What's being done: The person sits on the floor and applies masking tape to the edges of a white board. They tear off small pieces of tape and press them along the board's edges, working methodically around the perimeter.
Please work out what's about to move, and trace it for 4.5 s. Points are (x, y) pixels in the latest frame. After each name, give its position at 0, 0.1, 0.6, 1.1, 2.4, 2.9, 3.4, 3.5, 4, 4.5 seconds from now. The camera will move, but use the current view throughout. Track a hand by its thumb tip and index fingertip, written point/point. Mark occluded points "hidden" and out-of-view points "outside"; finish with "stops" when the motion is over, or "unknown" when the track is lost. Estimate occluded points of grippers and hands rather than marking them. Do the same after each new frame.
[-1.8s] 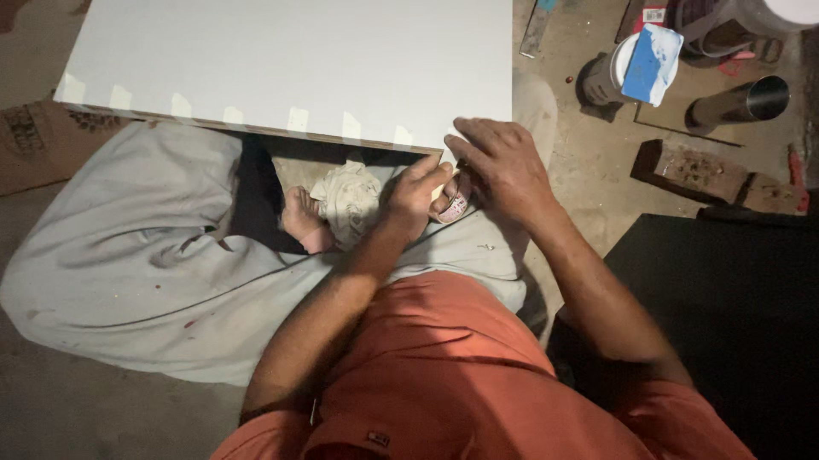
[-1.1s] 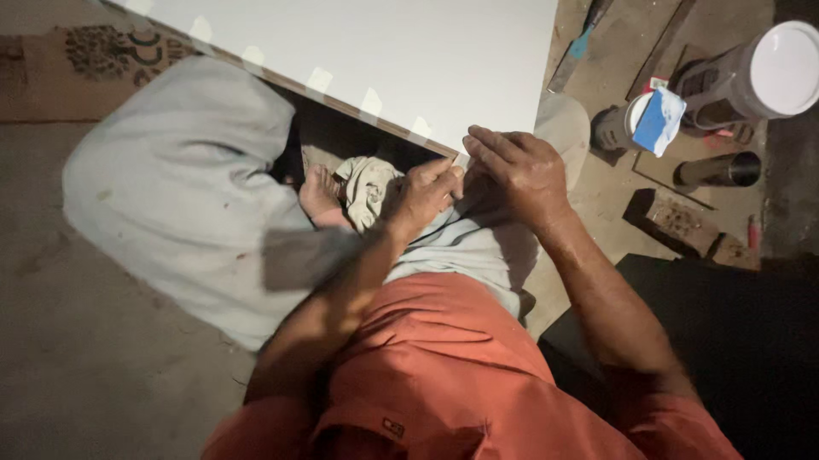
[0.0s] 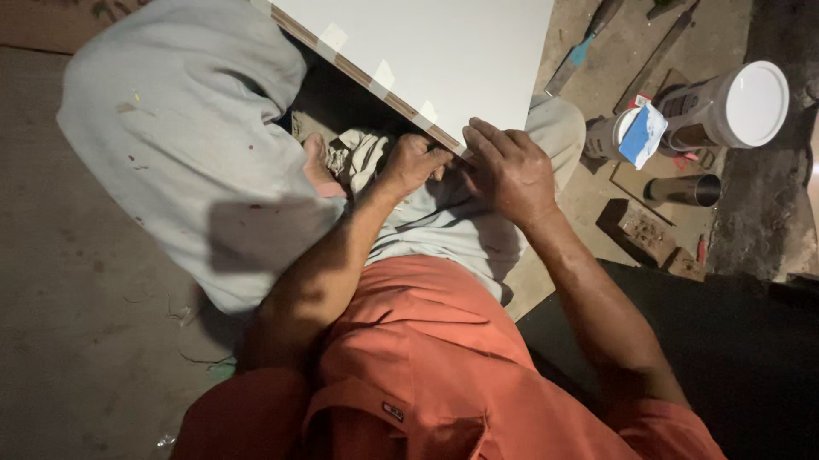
white board: (433, 54) (433, 55) (434, 54) (414, 38) (364, 29) (353, 27) outside outside outside outside
masking tape roll: hidden hidden (435, 167) hidden (470, 205) (469, 207) hidden hidden hidden (442, 182)
left hand: (454, 149)/(452, 158) (452, 149)/(454, 152) (444, 153)/(449, 157) (422, 114)/(426, 115) (481, 208)/(481, 196) (473, 184)/(475, 196) (466, 187)/(461, 189) (461, 183)/(461, 187) (462, 172)/(457, 177) (454, 165)/(455, 174)
right hand: (469, 162)/(470, 130) (463, 164)/(471, 131) (460, 160)/(467, 132) (456, 146)/(461, 127) (489, 194)/(493, 197) (481, 161)/(514, 133) (478, 160)/(491, 138) (479, 146)/(497, 122) (469, 181)/(477, 153) (474, 173)/(484, 150)

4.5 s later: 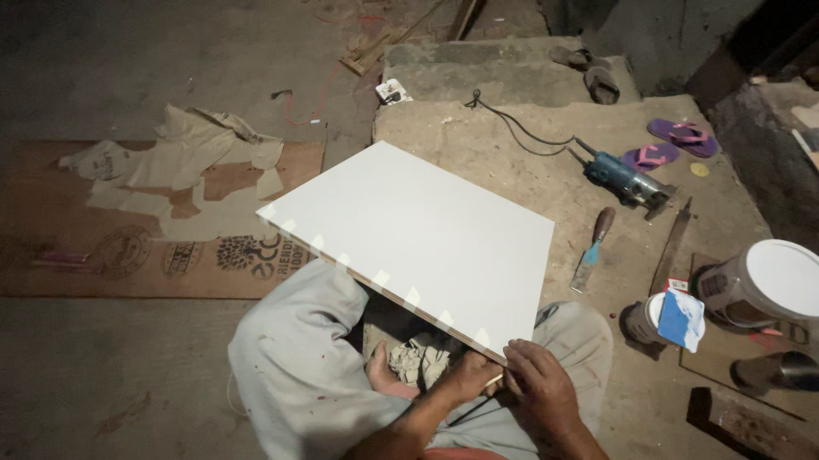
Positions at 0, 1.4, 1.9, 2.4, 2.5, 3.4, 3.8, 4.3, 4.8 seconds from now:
white board: (420, 240) (415, 240) (420, 239) (422, 237) (421, 238) (420, 241) (456, 240) (474, 271) (462, 300)
masking tape roll: (493, 382) (477, 382) (306, 256) (242, 230) (247, 236) (240, 209) (253, 206) (278, 292) (292, 371)
left hand: (501, 365)/(504, 374) (474, 358)/(481, 363) (324, 265)/(310, 225) (254, 199)/(227, 202) (243, 205)/(249, 215) (260, 208)/(237, 202) (269, 206)/(265, 201) (306, 292)/(291, 276) (313, 366)/(301, 346)
right hand: (507, 373)/(509, 351) (506, 380)/(509, 350) (546, 348)/(563, 326) (545, 324)/(542, 311) (546, 327)/(542, 315) (522, 332)/(522, 316) (613, 326)/(584, 314) (590, 407)/(548, 364) (543, 377)/(521, 354)

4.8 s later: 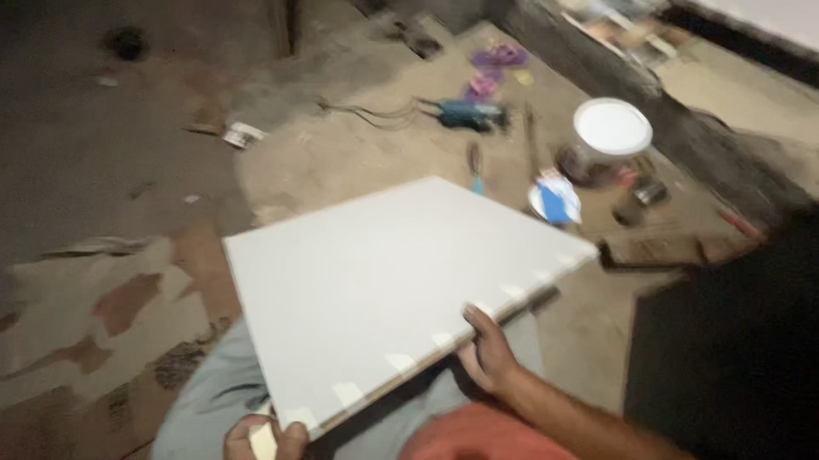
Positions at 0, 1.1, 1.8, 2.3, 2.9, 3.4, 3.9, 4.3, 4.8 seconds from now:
white board: (384, 287) (398, 305) (359, 269) (378, 245) (406, 225) (411, 211) (424, 234) (413, 250) (409, 249)
masking tape roll: (264, 441) hidden hidden (370, 358) (423, 341) (436, 317) (442, 313) (421, 337) (434, 341)
left hand: (282, 424)/(260, 414) (280, 364)/(302, 348) (286, 344)/(278, 328) (366, 329)/(351, 314) (419, 308)/(421, 315) (436, 280)/(441, 285) (437, 283)/(445, 289) (405, 318)/(418, 311) (429, 322)/(431, 312)
right hand: (471, 311)/(450, 302) (498, 328)/(469, 314) (455, 253)/(428, 249) (483, 245)/(460, 239) (506, 228)/(492, 228) (524, 234)/(512, 234) (544, 243)/(534, 239) (563, 263)/(553, 264) (530, 286)/(550, 257)

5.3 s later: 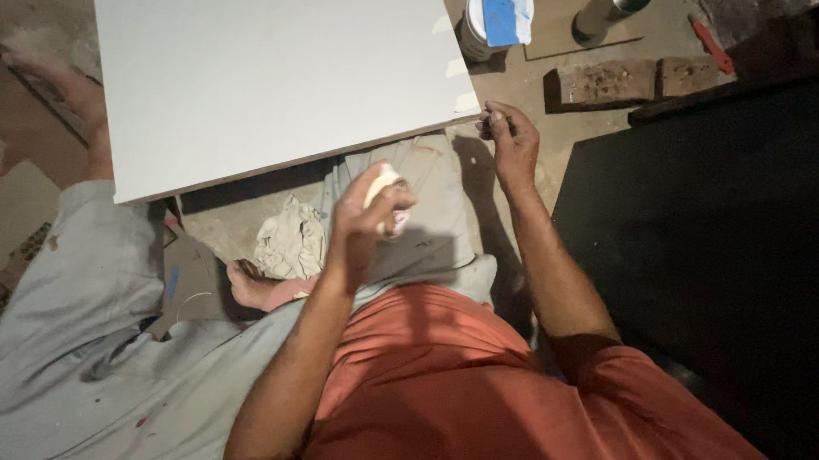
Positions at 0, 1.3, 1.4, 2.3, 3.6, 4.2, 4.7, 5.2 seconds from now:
white board: (275, 77) (275, 77) (273, 80) (268, 8) (282, 88) (280, 81) (270, 76) (215, 52)
masking tape roll: (389, 202) (473, 167) (478, 165) (462, 125) (489, 148) (493, 198) (398, 203) (359, 204)
left hand: (390, 190)/(390, 168) (465, 130)/(477, 139) (465, 130)/(478, 139) (464, 111)/(472, 98) (472, 116)/(483, 120) (491, 162)/(501, 168) (370, 182)/(388, 166) (330, 187)/(344, 157)
right hand: (494, 114)/(488, 105) (459, 100)/(466, 89) (455, 105)/(463, 78) (446, 76)/(450, 56) (471, 119)/(467, 102) (470, 102)/(467, 95) (473, 95)/(460, 81) (453, 67)/(446, 59)

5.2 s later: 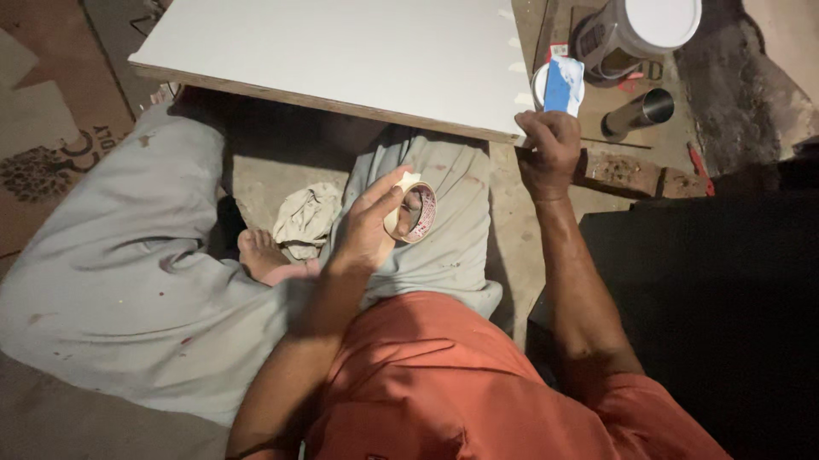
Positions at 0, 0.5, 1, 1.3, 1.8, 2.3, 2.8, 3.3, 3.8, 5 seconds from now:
white board: (346, 54) (313, 62) (332, 29) (331, 15) (338, 14) (341, 36) (341, 38) (334, 44) (333, 50) (318, 56)
masking tape roll: (411, 211) (390, 198) (378, 183) (379, 178) (382, 196) (390, 204) (397, 201) (423, 192) (419, 163) (420, 172)
left hand: (395, 188)/(409, 169) (376, 186)/(386, 156) (367, 163)/(367, 138) (369, 151)/(374, 130) (375, 176)/(374, 153) (389, 188)/(387, 168) (407, 196)/(404, 165) (436, 214)/(439, 167) (426, 158)/(425, 152) (421, 146)/(424, 166)
right hand: (520, 127)/(521, 119) (482, 156)/(480, 139) (491, 137)/(487, 127) (481, 144)/(480, 122) (482, 135)/(481, 118) (491, 150)/(496, 125) (490, 160)/(500, 130) (443, 186)/(443, 180) (442, 140)/(451, 139) (465, 156)/(477, 128)

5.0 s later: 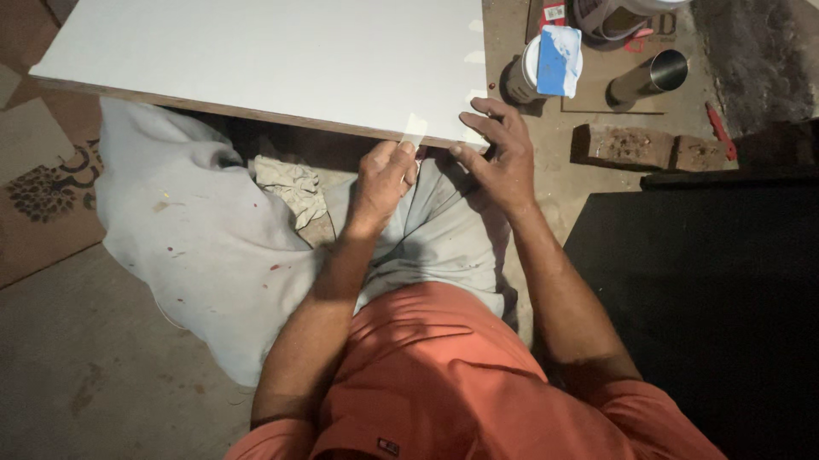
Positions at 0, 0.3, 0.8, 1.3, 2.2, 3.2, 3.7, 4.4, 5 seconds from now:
white board: (282, 61) (280, 61) (280, 61) (290, 63) (297, 64) (297, 7) (314, 42) (322, 49) (324, 43)
masking tape roll: (408, 172) (409, 172) (409, 175) (407, 172) (416, 165) (354, 145) (384, 155) (385, 138) (382, 135)
left hand: (406, 145)/(412, 165) (406, 145)/(412, 165) (406, 148)/(414, 167) (411, 146)/(407, 165) (413, 134)/(415, 146) (360, 143)/(359, 119) (411, 170)/(396, 120) (395, 129)/(397, 129) (385, 117)/(396, 133)
right hand: (455, 151)/(465, 119) (466, 150)/(468, 122) (464, 150)/(461, 129) (426, 146)/(409, 120) (415, 137)/(408, 116) (435, 113)/(423, 94) (405, 144)/(405, 121) (396, 112)/(398, 112) (382, 97)/(393, 87)

